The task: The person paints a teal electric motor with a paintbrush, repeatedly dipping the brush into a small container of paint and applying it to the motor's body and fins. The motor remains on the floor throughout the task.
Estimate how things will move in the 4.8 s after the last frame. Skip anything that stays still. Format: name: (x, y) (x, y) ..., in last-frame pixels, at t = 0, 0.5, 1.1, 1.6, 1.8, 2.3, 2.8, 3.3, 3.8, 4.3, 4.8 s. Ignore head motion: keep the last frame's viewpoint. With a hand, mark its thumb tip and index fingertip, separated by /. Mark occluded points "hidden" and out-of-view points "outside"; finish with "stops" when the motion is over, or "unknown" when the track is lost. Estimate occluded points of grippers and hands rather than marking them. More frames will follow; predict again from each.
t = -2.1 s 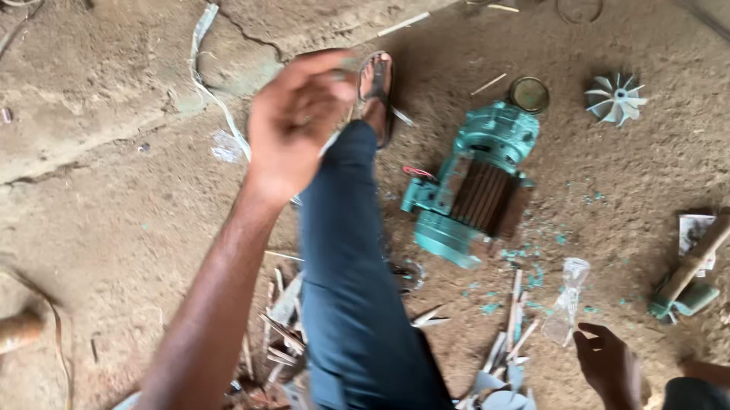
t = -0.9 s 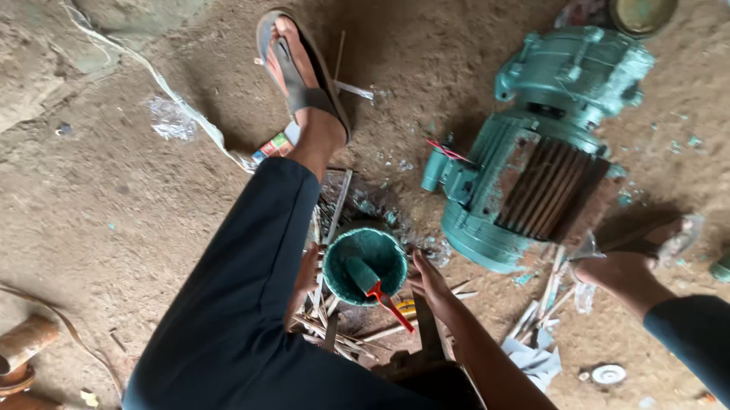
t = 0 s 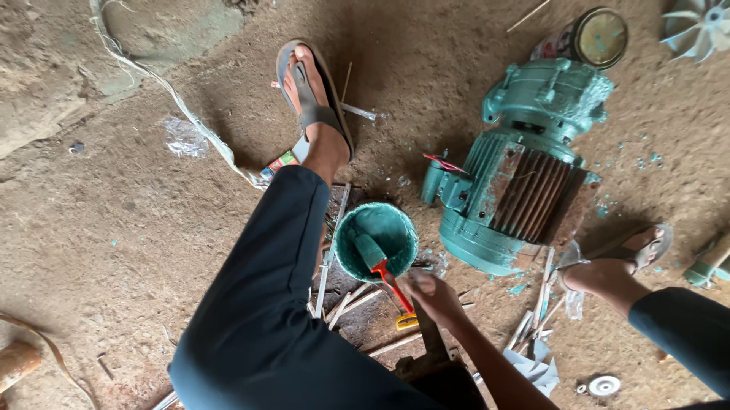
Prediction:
red-handled paintbrush: (382, 270) (390, 299) (368, 288) (362, 292) (365, 297) (369, 282) (408, 306) (450, 308) (456, 318) (672, 264) (611, 283)
left hand: (349, 113)/(337, 116) (83, 260)/(89, 243) (307, 131)/(313, 94) (333, 110)/(335, 67) (346, 105)/(346, 59) (398, 99)/(399, 62) (406, 69)/(418, 30) (495, 48)/(503, 15) (528, 60)/(531, 27) (519, 73)/(528, 39) (593, 73)/(586, 35)
right hand: (400, 278)/(411, 273) (402, 279)/(403, 265) (398, 268)/(387, 240) (392, 261)/(386, 239) (400, 260)/(394, 242) (397, 232)/(395, 224) (433, 248)/(429, 242) (464, 246)/(460, 237) (466, 264)/(458, 253) (680, 233)/(667, 216) (599, 251)/(590, 233)

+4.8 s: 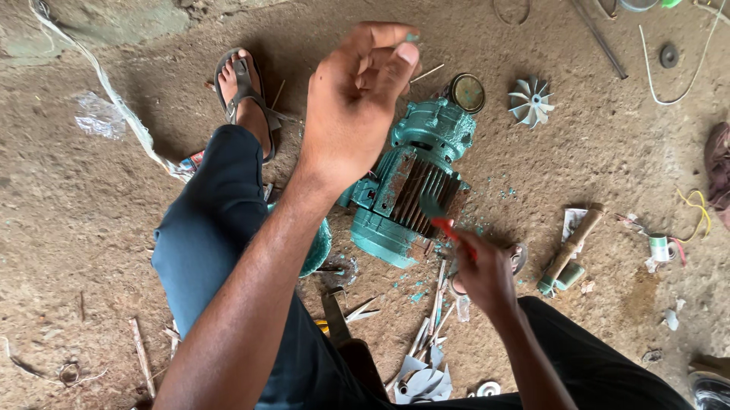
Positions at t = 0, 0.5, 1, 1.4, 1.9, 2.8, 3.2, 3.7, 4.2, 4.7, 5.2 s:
red-handled paintbrush: (445, 227) (451, 188) (476, 153) (412, 214) (450, 160) (427, 221) (464, 186) (488, 172) (448, 252) (469, 178) (435, 242)
left hand: (409, 53)/(409, 38) (417, 57)/(413, 46) (426, 63)/(420, 54) (424, 77)/(420, 68) (440, 67)/(438, 60) (446, 88)/(440, 80) (456, 82)/(447, 75) (450, 89)/(446, 71) (446, 117)/(444, 90) (435, 127)/(435, 102) (424, 148)/(428, 118)
right hand: (460, 246)/(455, 234) (474, 180)/(470, 178) (499, 156)/(494, 149) (412, 235)/(407, 227) (472, 151)/(467, 151) (448, 234)/(440, 226) (495, 176)/(489, 173) (513, 188)/(506, 178) (467, 277)/(464, 262) (491, 180)/(485, 175) (441, 261)/(432, 247)

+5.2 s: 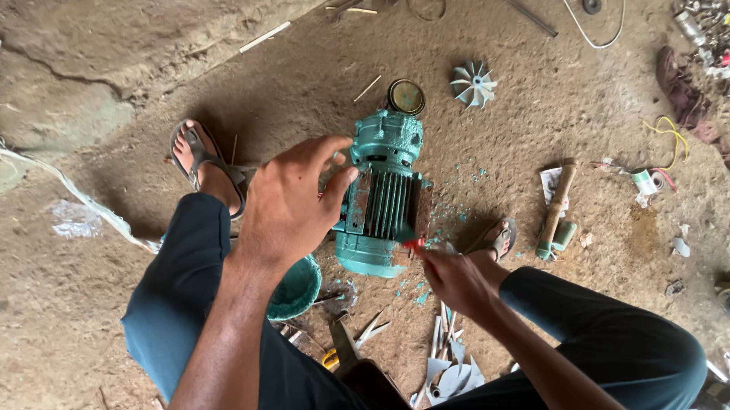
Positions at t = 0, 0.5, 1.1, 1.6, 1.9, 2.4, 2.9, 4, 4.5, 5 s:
red-handled paintbrush: (414, 245) (426, 185) (434, 186) (428, 211) (433, 158) (429, 206) (432, 199) (434, 178) (425, 217) (314, 281)
left hand: (350, 174)/(346, 147) (371, 159)/(367, 135) (373, 150)/(371, 125) (377, 154)/(374, 131) (373, 148)/(370, 123) (382, 149)/(377, 125) (394, 139)/(388, 116) (394, 131)/(386, 108) (384, 138)/(381, 115) (273, 153)/(256, 129)
right hand: (424, 261)/(413, 250) (437, 164)/(434, 167) (450, 199)/(435, 190) (443, 223)/(435, 220) (445, 170)/(436, 165) (442, 213)/(435, 211) (445, 195)/(438, 194) (447, 169)/(445, 167) (436, 217)/(428, 211) (312, 284)/(303, 278)

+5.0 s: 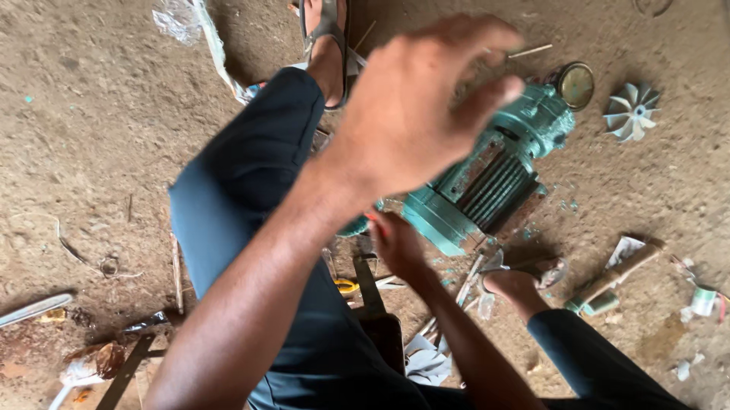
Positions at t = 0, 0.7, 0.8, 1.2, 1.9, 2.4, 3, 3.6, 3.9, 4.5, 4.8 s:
red-handled paintbrush: (374, 219) (340, 209) (339, 207) (400, 242) (395, 238) (415, 234) (550, 224) (532, 227) (566, 177) (534, 211) (553, 201)
left hand: (514, 87)/(513, 45) (577, 125)/(575, 80) (577, 122)/(576, 80) (563, 124)/(561, 82) (555, 121)/(551, 82) (569, 100)/(562, 62) (587, 112)/(579, 77) (591, 112)/(577, 91) (594, 107)/(573, 90) (596, 110)/(574, 94) (588, 104)/(578, 86)
right hand: (372, 220)/(364, 209) (339, 216)/(343, 223) (344, 215)/(348, 223) (409, 238)/(395, 235) (413, 250)/(403, 242) (442, 253)/(429, 251) (569, 246)/(562, 235) (542, 238)/(536, 227) (582, 186)/(574, 178) (555, 216)/(548, 212) (580, 201)/(580, 196)

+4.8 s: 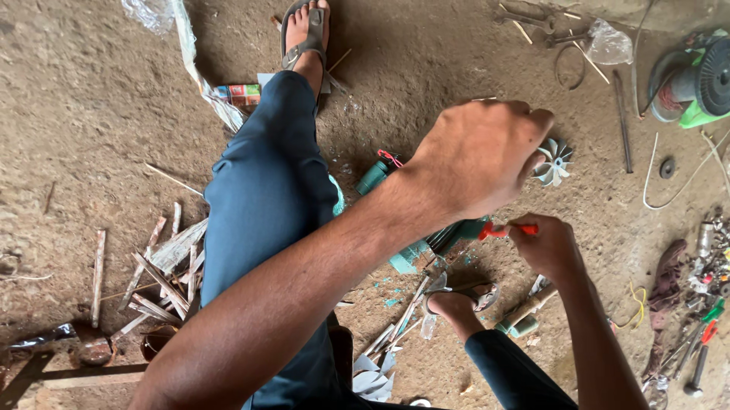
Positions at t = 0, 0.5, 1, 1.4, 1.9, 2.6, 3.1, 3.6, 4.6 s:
red-handled paintbrush: (490, 230) (481, 231) (470, 248) (479, 241) (487, 237) (504, 216) (494, 230) (468, 250) (478, 240)
left hand: (528, 148)/(521, 133) (509, 137)/(526, 124) (504, 138)/(522, 124) (499, 140)/(522, 125) (498, 146)/(510, 131) (506, 151)/(513, 136) (491, 153)/(506, 138) (483, 153)/(493, 138) (477, 146)/(486, 137)
right hand: (512, 232)/(512, 228) (494, 236)/(492, 233) (486, 253)/(481, 248) (493, 248)/(491, 241) (504, 241)/(501, 238) (525, 219)/(525, 211) (513, 235)/(511, 230) (489, 255)/(487, 251) (505, 248)/(504, 243)

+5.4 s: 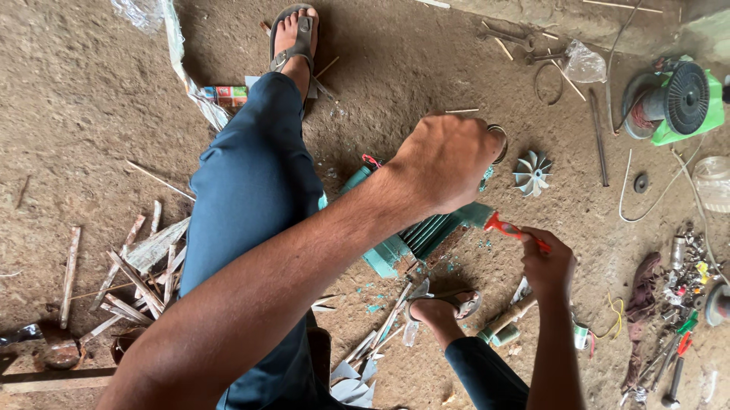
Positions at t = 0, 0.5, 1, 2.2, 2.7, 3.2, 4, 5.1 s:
red-handled paintbrush: (500, 224) (464, 242) (458, 261) (458, 248) (463, 252) (493, 209) (451, 268) (475, 242)
left hand: (466, 159)/(472, 147) (458, 170)/(461, 157) (454, 158)/(462, 154) (463, 169)/(472, 161) (456, 176)/(470, 161) (466, 172)/(472, 161) (459, 181)/(470, 163) (459, 179)/(465, 167)
right hand: (524, 237)/(524, 231) (472, 257)/(470, 248) (482, 270)/(477, 263) (463, 266)/(461, 258) (494, 261)/(487, 258) (513, 217)/(511, 211) (480, 277)/(472, 272) (500, 251)/(495, 243)

